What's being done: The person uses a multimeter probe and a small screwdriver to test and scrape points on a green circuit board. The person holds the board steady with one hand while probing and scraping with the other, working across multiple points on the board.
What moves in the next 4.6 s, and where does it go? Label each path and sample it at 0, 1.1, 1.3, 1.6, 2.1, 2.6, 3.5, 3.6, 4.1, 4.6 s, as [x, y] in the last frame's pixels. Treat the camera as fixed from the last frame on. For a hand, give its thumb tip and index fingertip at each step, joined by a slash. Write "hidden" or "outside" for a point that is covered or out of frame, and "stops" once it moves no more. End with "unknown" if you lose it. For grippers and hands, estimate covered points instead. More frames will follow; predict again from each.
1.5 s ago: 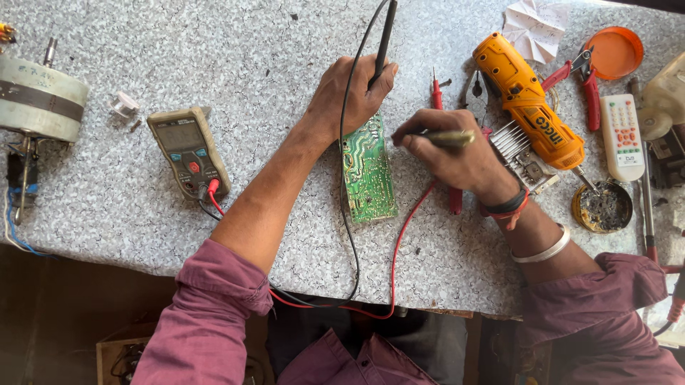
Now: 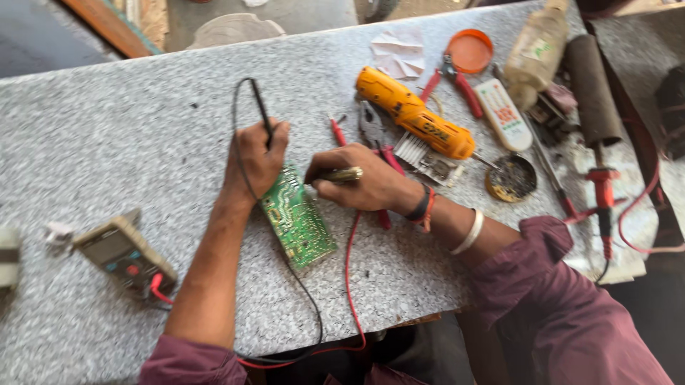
green circuit board: [296, 219] [308, 214] [310, 214] [310, 214] [313, 213] [318, 211] stops
black multimeter probe: [262, 112] [277, 108] [279, 107] [280, 106] [283, 104] [289, 100] stops
small translucent screwdriver: [335, 176] [349, 172] [350, 171] [351, 170] [355, 170] [361, 168] [363, 168] [363, 169] [364, 169] [363, 175]
left hand: [286, 123]/[279, 143] [298, 119]/[289, 139] [299, 119]/[291, 144] [300, 118]/[292, 141] [301, 118]/[295, 137] [306, 116]/[303, 129] [309, 116]/[303, 126] [309, 117]/[302, 132] [311, 118]/[302, 125] [311, 116]/[303, 131]
right hand: [321, 188]/[311, 180] [335, 183]/[321, 178] [336, 182]/[321, 176] [336, 182]/[322, 176] [337, 180]/[325, 176] [341, 180]/[329, 173] [342, 181]/[330, 173] [342, 180]/[328, 174] [343, 180]/[330, 175] [342, 188]/[329, 185]

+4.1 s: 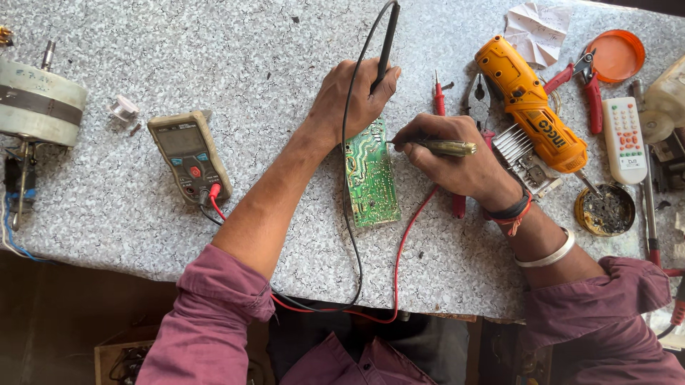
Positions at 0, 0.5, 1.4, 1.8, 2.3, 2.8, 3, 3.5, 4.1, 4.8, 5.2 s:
green circuit board: [370, 175] [371, 174] [368, 173] [367, 173] [367, 174] [370, 171] [369, 170] [367, 169] [368, 168] [376, 159] [383, 161]
black multimeter probe: [387, 45] [387, 44] [381, 45] [382, 44] [384, 42] [387, 40] [384, 36] [374, 34] [369, 37] [341, 40] [351, 50]
small translucent screwdriver: [439, 147] [434, 152] [434, 147] [435, 146] [437, 140] [455, 127] [440, 139] [435, 142] [437, 140] [449, 131] [456, 131]
left hand: [399, 74]/[384, 78] [400, 72]/[382, 85] [395, 67]/[380, 89] [396, 68]/[384, 83] [398, 67]/[387, 83] [399, 67]/[382, 88] [398, 66]/[382, 85] [393, 58]/[376, 86] [391, 45]/[379, 84] [344, 21]/[367, 63] [353, 28]/[373, 72]
right hand: [413, 151]/[399, 141] [408, 159]/[393, 151] [404, 152]/[391, 146] [404, 150]/[390, 144] [402, 144]/[399, 128] [422, 131]/[428, 124] [410, 147]/[413, 136] [403, 147]/[407, 136] [408, 145]/[410, 135] [414, 129]/[420, 120] [415, 126]/[425, 119]

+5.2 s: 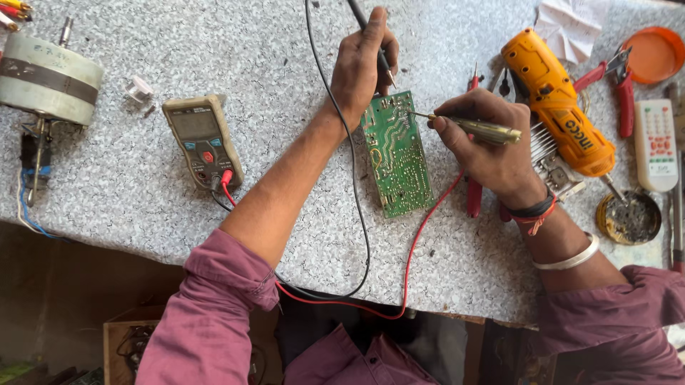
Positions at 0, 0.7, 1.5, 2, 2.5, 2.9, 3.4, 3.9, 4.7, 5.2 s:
green circuit board: [397, 155] [392, 167] [391, 168] [389, 169] [400, 168] [392, 166] [402, 180] stops
black multimeter probe: [370, 38] [383, 38] [374, 29] [356, 31] [336, 31] [328, 26] [347, 59] [353, 62] [394, 58] [406, 64]
small translucent screwdriver: [474, 127] [466, 132] [448, 136] [442, 138] [450, 112] [469, 96] stops
left hand: [374, 15]/[392, 63] [396, 28]/[401, 77] [390, 27]/[396, 78] [375, 31]/[380, 77] [346, 23]/[354, 70] [339, 16]/[355, 57] [370, 83]/[377, 55] [352, 70]/[356, 62] [416, 71]/[412, 70] [443, 88]/[442, 79]
right hand: [432, 121]/[443, 113] [427, 130]/[434, 121] [417, 132]/[410, 107] [393, 154]/[400, 111] [368, 156]/[399, 79] [369, 138]/[408, 93] [372, 102]/[384, 78] [399, 88]/[407, 75] [443, 91]/[452, 87] [469, 93]/[471, 90]

